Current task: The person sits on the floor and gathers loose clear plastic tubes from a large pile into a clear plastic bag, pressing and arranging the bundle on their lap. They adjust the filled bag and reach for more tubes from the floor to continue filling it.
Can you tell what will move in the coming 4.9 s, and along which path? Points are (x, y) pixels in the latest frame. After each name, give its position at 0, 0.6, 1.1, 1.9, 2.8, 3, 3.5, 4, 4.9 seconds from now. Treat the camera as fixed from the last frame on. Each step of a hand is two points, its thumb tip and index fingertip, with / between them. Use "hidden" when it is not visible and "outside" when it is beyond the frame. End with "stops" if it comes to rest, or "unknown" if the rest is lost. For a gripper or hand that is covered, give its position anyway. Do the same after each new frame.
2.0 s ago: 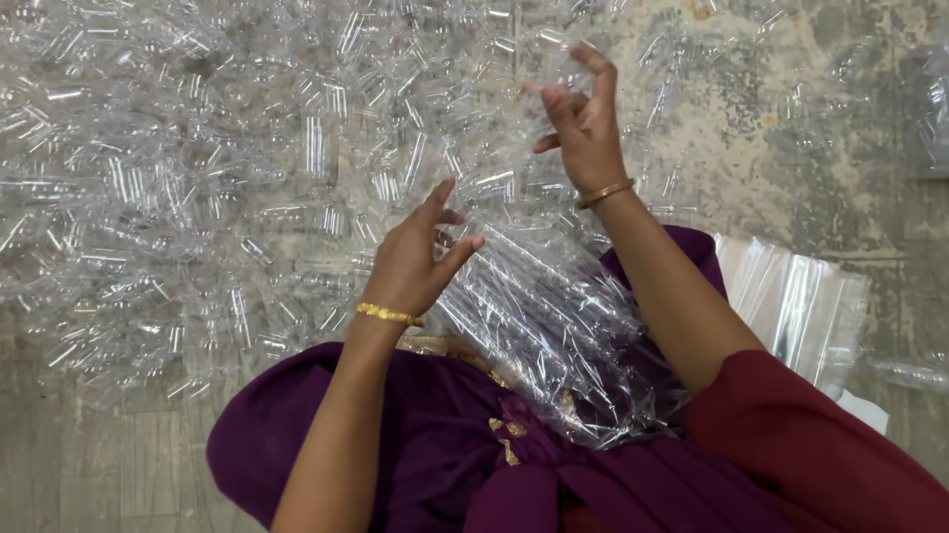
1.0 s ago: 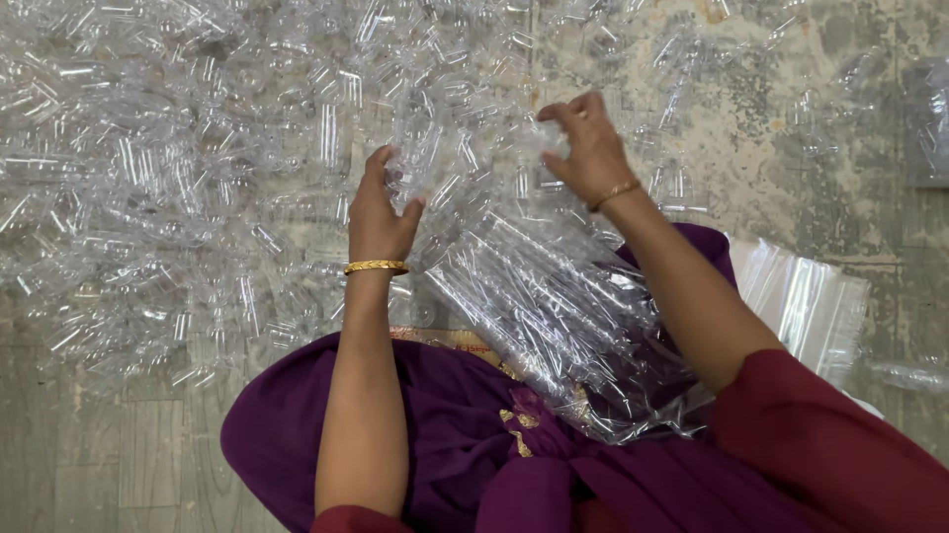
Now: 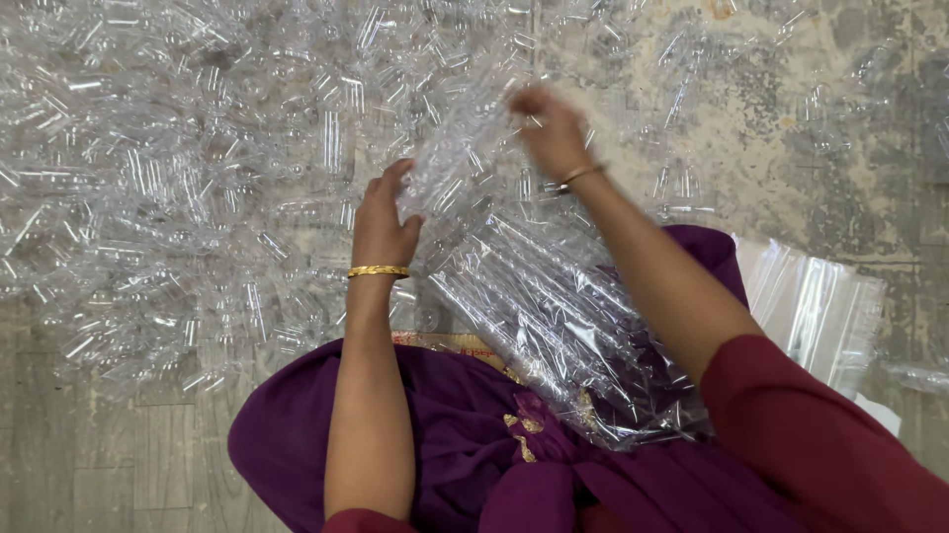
clear plastic bag filled with tubes: (560, 326) (560, 326) (560, 326) (560, 326) (560, 326) (560, 326) (560, 326) (560, 326) (612, 376)
row of clear plastic tubes: (457, 145) (462, 160) (474, 173) (477, 128) (506, 162) (511, 160) (396, 92) (471, 119) (894, 488)
left hand: (419, 220)/(409, 162) (397, 235)/(402, 183) (432, 241)/(428, 185) (461, 230)/(436, 174) (466, 244)/(459, 187) (466, 246)/(461, 190) (440, 184)/(401, 133) (476, 213)/(458, 156) (749, 463)/(767, 451)
right hand: (514, 117)/(508, 92) (527, 116)/(513, 114) (581, 76)/(564, 68) (481, 245)/(471, 199) (534, 205)/(535, 147) (554, 186)/(549, 146) (479, 240)/(464, 200) (485, 225)/(496, 184) (894, 528)/(937, 504)

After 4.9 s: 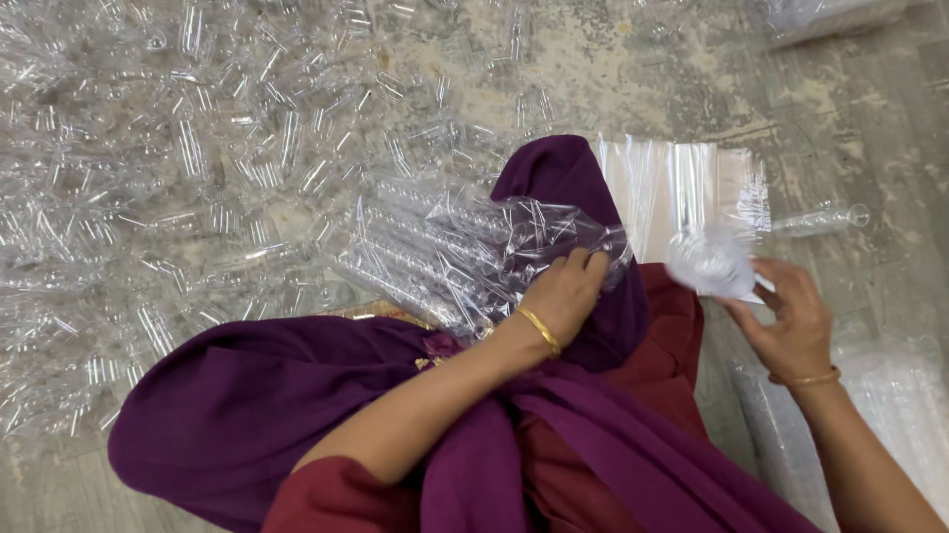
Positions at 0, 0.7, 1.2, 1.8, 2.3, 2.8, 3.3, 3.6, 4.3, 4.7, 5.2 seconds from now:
clear plastic bag filled with tubes: (474, 255) (496, 258) (512, 243) (509, 244) (560, 228) outside (594, 266) (703, 207) (887, 420) (902, 421) (939, 386)
row of clear plastic tubes: (715, 264) (657, 293) (510, 191) (471, 175) hidden hidden hidden hidden hidden hidden hidden
left hand: (592, 282)/(599, 264) (641, 280)/(640, 237) (694, 269)/(701, 221) (681, 267)/(685, 245) (410, 329)/(378, 319) outside (481, 300)/(475, 300) (614, 216)/(597, 162) (585, 175)/(567, 170) (591, 173)/(567, 162) (596, 177)/(572, 159)
right hand: (723, 298)/(746, 262) (674, 335)/(701, 299) (648, 231)/(612, 207) (677, 201)/(670, 188) (761, 53)/(746, 62) (938, 454)/(914, 448) (679, 252)/(651, 274) (708, 272)/(743, 262) (860, 473)/(806, 444) (872, 491)/(812, 462) (664, 308)/(663, 311)

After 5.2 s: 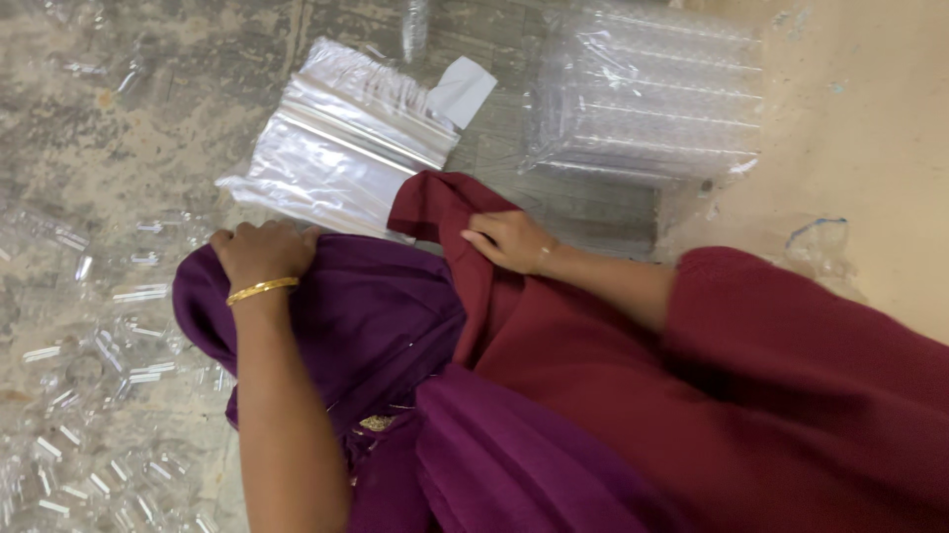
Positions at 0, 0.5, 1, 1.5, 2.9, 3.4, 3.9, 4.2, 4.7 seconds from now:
empty clear plastic bag: (344, 148) (363, 117) (340, 116) (238, 286) (140, 380) (145, 384) (134, 391) (131, 399) (139, 399)
left hand: (315, 229)/(287, 238) (322, 208)/(322, 222) (278, 178)/(224, 156) (245, 456)/(191, 445) (175, 512)/(221, 516) (194, 496)/(207, 497) (199, 486)/(204, 502) (192, 486)/(203, 505) (191, 498)/(171, 507)
right hand: (470, 231)/(474, 230) (292, 164)/(259, 146) (274, 129)/(269, 129) (222, 455)/(134, 483) (217, 431)/(183, 441) (215, 441)/(182, 454) (208, 466)/(209, 464) (201, 433)/(186, 428) (183, 374)/(178, 361)

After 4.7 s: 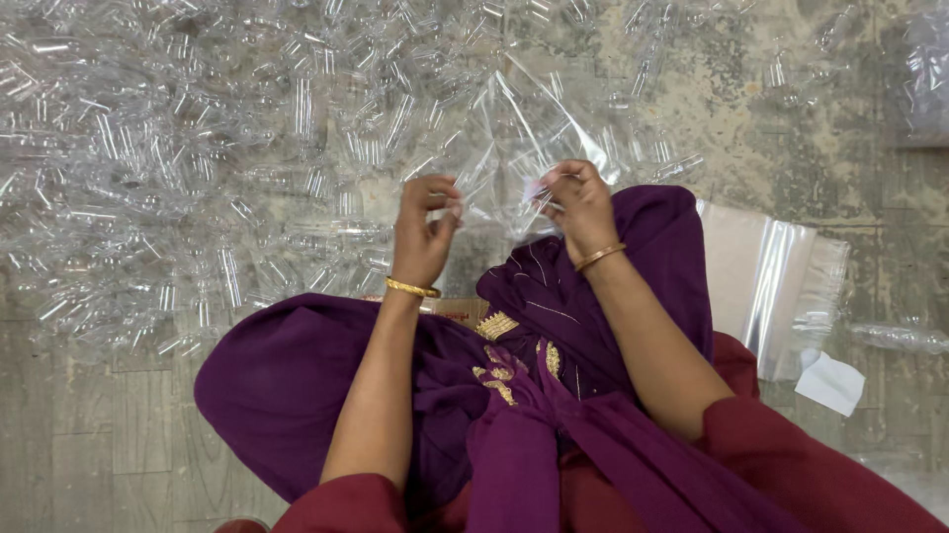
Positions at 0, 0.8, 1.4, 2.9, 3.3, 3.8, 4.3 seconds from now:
empty clear plastic bag: (519, 148) (481, 172) (526, 206) (702, 352) (645, 370) (577, 414) (500, 324)
left hand: (458, 210)/(454, 197) (421, 242)/(410, 174) (562, 330)/(585, 263) (479, 164)/(449, 120) (482, 136)/(468, 140) (308, 196)/(282, 176) (283, 238)/(227, 275)
right hand: (549, 180)/(556, 173) (544, 214)/(548, 183) (492, 224)/(471, 170) (495, 188)/(505, 149) (431, 393)/(392, 367) (484, 493)/(449, 476) (669, 186)/(685, 178)

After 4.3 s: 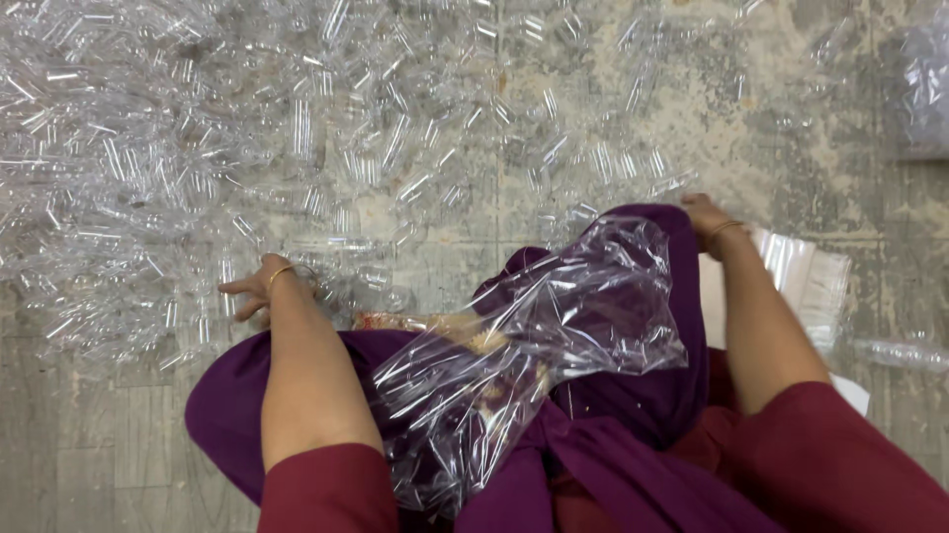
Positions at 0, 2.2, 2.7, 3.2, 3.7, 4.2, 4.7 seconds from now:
empty clear plastic bag: (526, 341) (526, 341) (526, 341) (526, 341) (526, 341) (526, 341) (467, 157)
heap of loose clear plastic tubes: hidden hidden hidden hidden (427, 45) (457, 90) (444, 104)

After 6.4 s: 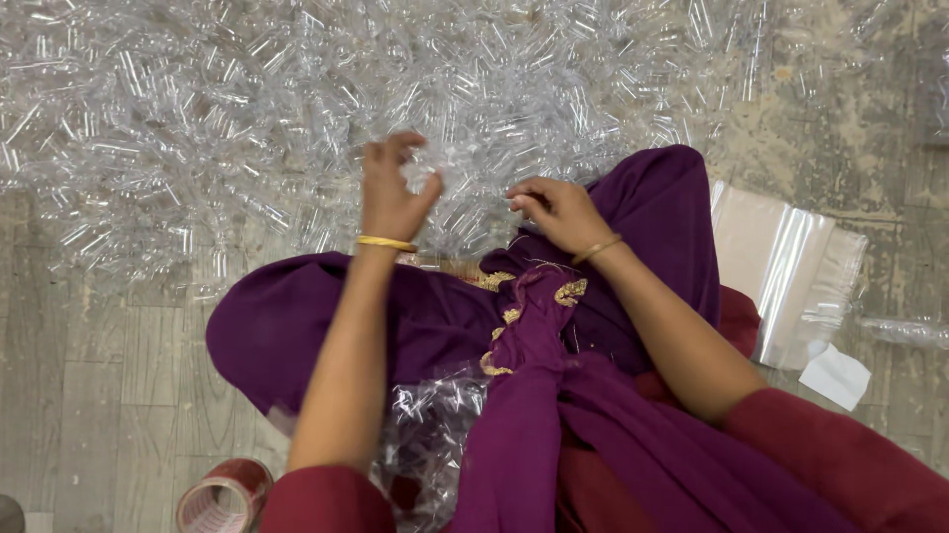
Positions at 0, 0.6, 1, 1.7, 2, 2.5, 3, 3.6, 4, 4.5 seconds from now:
row of clear plastic tubes: (430, 166) (459, 208) (449, 190) (430, 186) (422, 183) (475, 191) (463, 174) (451, 166) (433, 159) (430, 149)
left hand: (436, 178)/(418, 143) (476, 230)/(450, 153) (470, 210)/(447, 153) (450, 206)/(426, 156) (438, 210)/(413, 161) (457, 239)/(448, 184) (432, 231)/(422, 179) (422, 221)/(410, 168) (408, 213)/(389, 165) (407, 209)/(388, 160)
right hand: (518, 201)/(514, 195) (487, 203)/(480, 202) (524, 184)/(525, 137) (465, 115)/(479, 50) (519, 111)/(493, 74) (533, 162)/(500, 128) (536, 136)/(537, 120) (515, 120)/(502, 106) (527, 90)/(522, 74) (556, 59)/(554, 53)

